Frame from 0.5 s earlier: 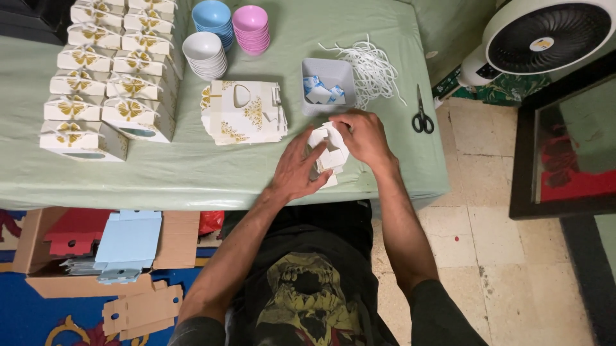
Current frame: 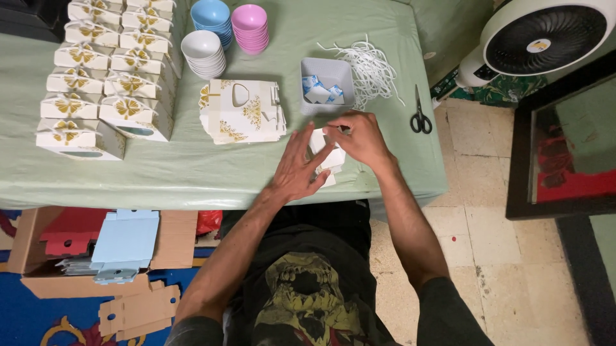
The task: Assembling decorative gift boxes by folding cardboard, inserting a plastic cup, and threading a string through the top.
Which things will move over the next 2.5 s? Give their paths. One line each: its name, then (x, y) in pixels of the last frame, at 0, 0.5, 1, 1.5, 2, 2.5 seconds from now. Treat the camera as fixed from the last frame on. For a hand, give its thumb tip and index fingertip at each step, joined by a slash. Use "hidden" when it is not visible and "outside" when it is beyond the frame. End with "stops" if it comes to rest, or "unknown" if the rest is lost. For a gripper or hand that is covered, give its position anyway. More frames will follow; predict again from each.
left hand: (330, 170)/(335, 144) (331, 170)/(334, 147) (331, 169)/(333, 145) (330, 170)/(325, 139) (329, 170)/(327, 143) (330, 171)/(321, 144)
right hand: (329, 128)/(324, 125) (331, 134)/(325, 128) (329, 140)/(326, 134) (340, 133)/(333, 116) (327, 142)/(326, 126) (325, 149)/(325, 130)

